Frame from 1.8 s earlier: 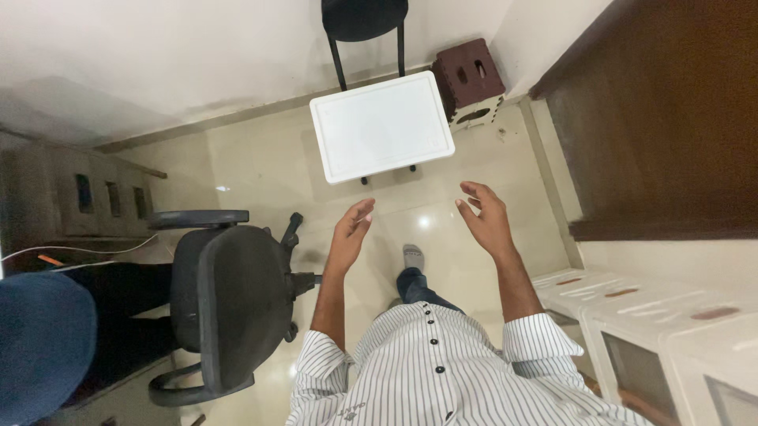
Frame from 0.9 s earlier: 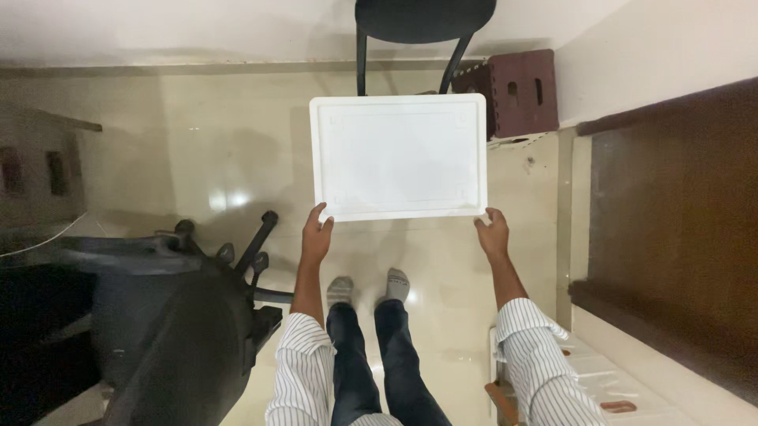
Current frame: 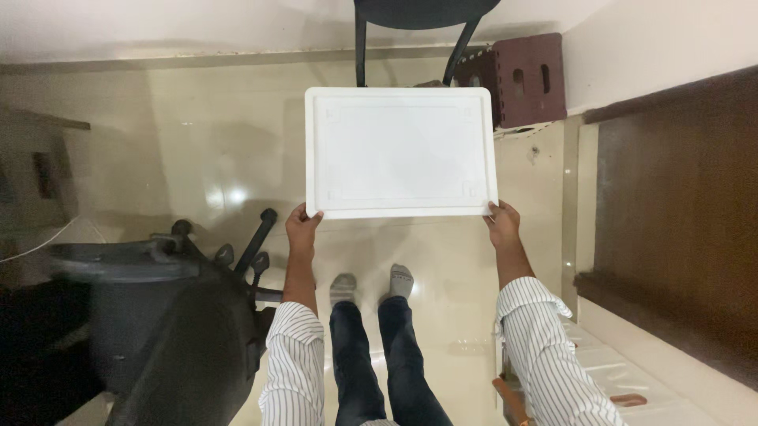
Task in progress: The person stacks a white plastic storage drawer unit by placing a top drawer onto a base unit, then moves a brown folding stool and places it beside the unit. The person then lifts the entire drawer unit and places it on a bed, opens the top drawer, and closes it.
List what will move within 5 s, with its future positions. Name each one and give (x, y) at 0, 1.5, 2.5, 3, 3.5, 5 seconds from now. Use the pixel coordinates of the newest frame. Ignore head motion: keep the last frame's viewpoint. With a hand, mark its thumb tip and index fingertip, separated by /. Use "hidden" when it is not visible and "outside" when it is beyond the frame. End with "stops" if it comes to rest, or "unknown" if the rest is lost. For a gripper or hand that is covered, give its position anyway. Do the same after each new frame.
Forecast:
white plastic lid: (400, 153) (629, 339) outside outside outside outside
left hand: (322, 212)/(313, 200) (344, 353)/(339, 298) outside outside outside outside
right hand: (489, 199)/(490, 194) outside/(712, 420) outside outside outside outside

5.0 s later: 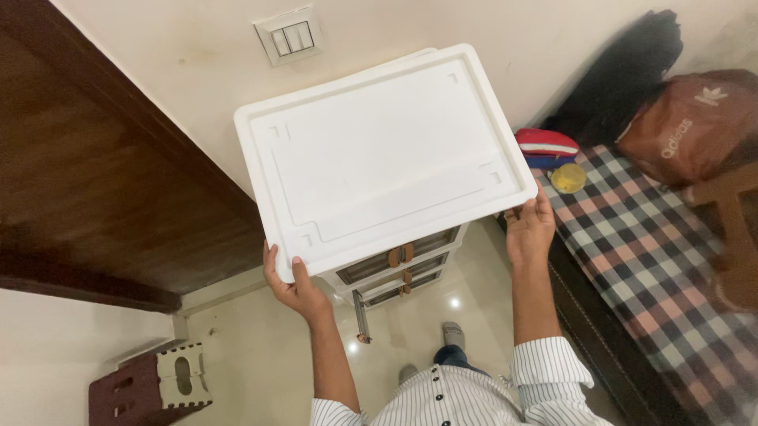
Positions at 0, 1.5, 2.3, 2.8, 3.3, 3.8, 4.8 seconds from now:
white plastic lid: (381, 160) (370, 129) (367, 127) (366, 128) (373, 135) (379, 156) (379, 156)
clear cabinet door with orange handle: (441, 210) (441, 210) (441, 210) (441, 210) (441, 210) (468, 238) (450, 210)
left hand: (297, 260)/(276, 245) (274, 219)/(272, 207) (270, 217)/(256, 197) (262, 224)/(260, 201) (266, 234)/(248, 217) (338, 280)/(309, 263) (383, 237)/(383, 233)
right hand: (529, 195)/(531, 181) (492, 146)/(486, 122) (490, 148)/(483, 124) (492, 147)/(481, 127) (502, 154)/(513, 132) (491, 240)/(484, 228) (423, 238)/(426, 238)

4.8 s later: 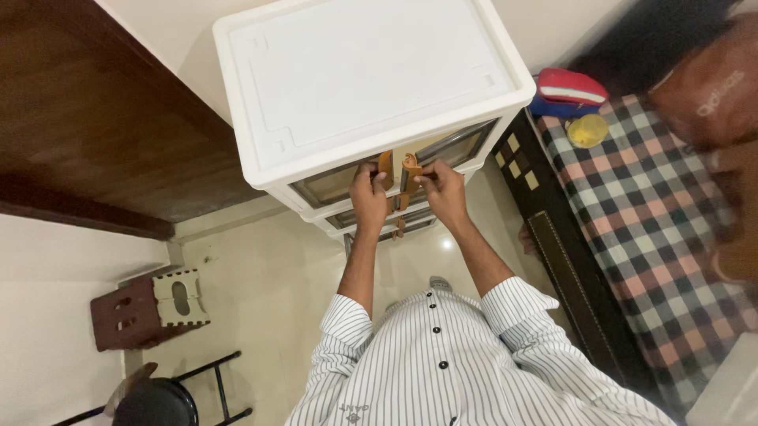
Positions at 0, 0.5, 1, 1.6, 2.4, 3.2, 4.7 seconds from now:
clear cabinet door with orange handle: (451, 147) (453, 147) (452, 146) (450, 157) (460, 182) stops
left hand: (378, 173)/(379, 169) (376, 179)/(375, 172) (375, 180)/(376, 176) (374, 199)/(373, 195) (378, 255)/(379, 252) (384, 310)/(380, 287) outside/(257, 414)
right hand: (420, 176)/(423, 176) (415, 167)/(418, 165) (416, 163)/(415, 163) (417, 177)/(421, 175) (439, 247)/(439, 244) (509, 278)/(485, 254) (381, 359)/(361, 328)

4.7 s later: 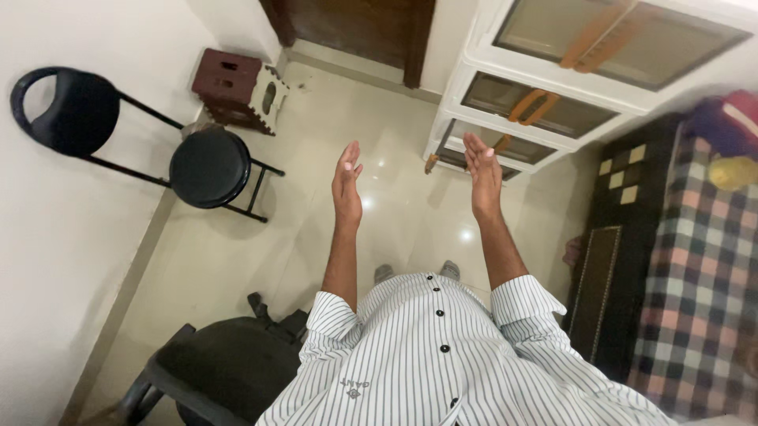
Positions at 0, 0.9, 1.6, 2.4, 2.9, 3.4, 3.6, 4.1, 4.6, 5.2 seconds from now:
brown folding stool: (237, 89) (237, 89) (237, 89) (237, 89) (237, 89) (237, 89) (237, 89) (237, 89) (226, 74) (227, 73)
left hand: (346, 164)/(350, 144) (228, 184)/(229, 165) (236, 130)/(233, 117) (211, 66)/(208, 57) (223, 77)/(219, 74) (264, 90)/(259, 89) (274, 95)/(270, 94) (259, 94)/(243, 100) (259, 90)/(230, 99) (260, 90)/(231, 100)
right hand: (492, 150)/(472, 135) (341, 93)/(326, 96) (336, 20)/(323, 27) outside outside/(267, 8) (287, 23)/(285, 36) (293, 38)/(290, 48) (270, 54)/(265, 50) (270, 74)/(249, 45) (264, 75)/(247, 45)

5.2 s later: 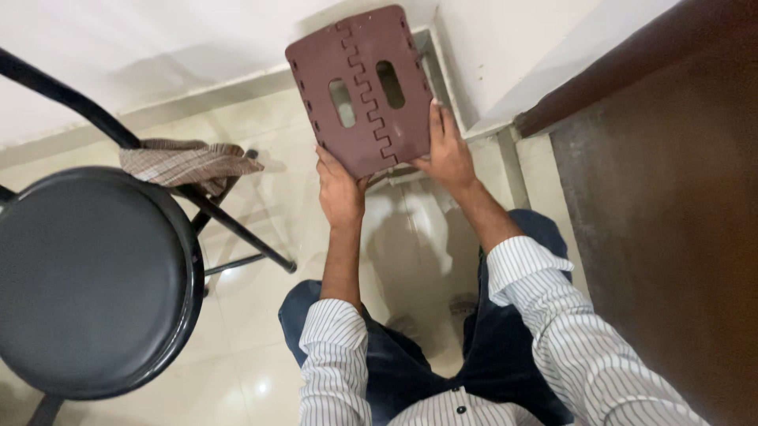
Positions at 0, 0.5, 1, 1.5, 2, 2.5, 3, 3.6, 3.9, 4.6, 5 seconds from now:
brown folding stool: (362, 92) (366, 95) (368, 94) (370, 90) (374, 85) (372, 84) (370, 81) (370, 86) (372, 85) (329, 105) (344, 125)
left hand: (372, 174)/(313, 145) (370, 174)/(318, 145) (373, 169)/(322, 148) (379, 171)/(325, 146) (390, 166)/(333, 141) (390, 165)/(335, 141) (388, 166)/(334, 140) (374, 170)/(318, 158) (352, 167)/(368, 173) (291, 160)/(308, 141) (271, 148)/(301, 138)
right hand: (405, 160)/(439, 100) (402, 165)/(439, 105) (410, 155)/(440, 107) (413, 151)/(442, 106) (416, 150)/(443, 106) (410, 155)/(441, 109) (407, 156)/(439, 110) (405, 164)/(440, 117) (406, 160)/(440, 115) (396, 132)/(405, 120) (422, 89)/(433, 81)

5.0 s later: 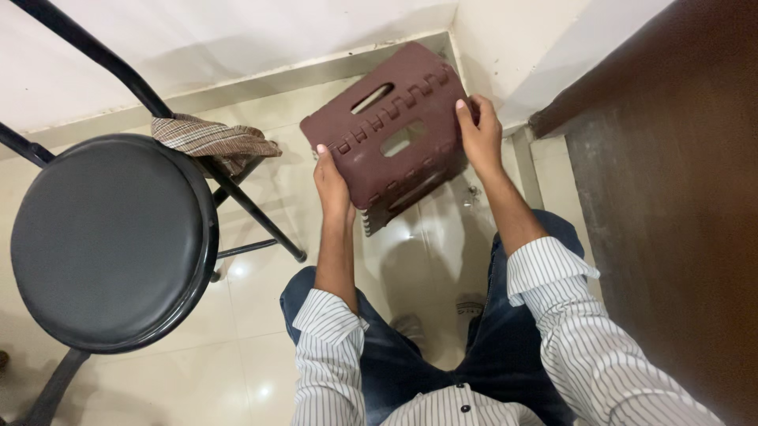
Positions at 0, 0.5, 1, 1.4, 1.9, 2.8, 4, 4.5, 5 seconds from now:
brown folding stool: (387, 130) (395, 137) (395, 139) (403, 136) (401, 143) (406, 154) (413, 169) (410, 161) (408, 205)
left hand: (319, 147)/(344, 141) (327, 144)/(339, 140) (319, 150)/(329, 147) (331, 151)/(337, 138) (321, 149)/(316, 126) (303, 155)/(323, 177) (286, 177)/(322, 175) (291, 168)/(334, 161) (275, 202)/(327, 205)
right hand: (461, 104)/(470, 97) (451, 114)/(449, 106) (458, 110)/(458, 102) (465, 123)/(468, 94) (470, 147)/(460, 124) (495, 114)/(489, 117) (545, 118)/(506, 130) (524, 110)/(488, 127) (532, 159)/(506, 178)

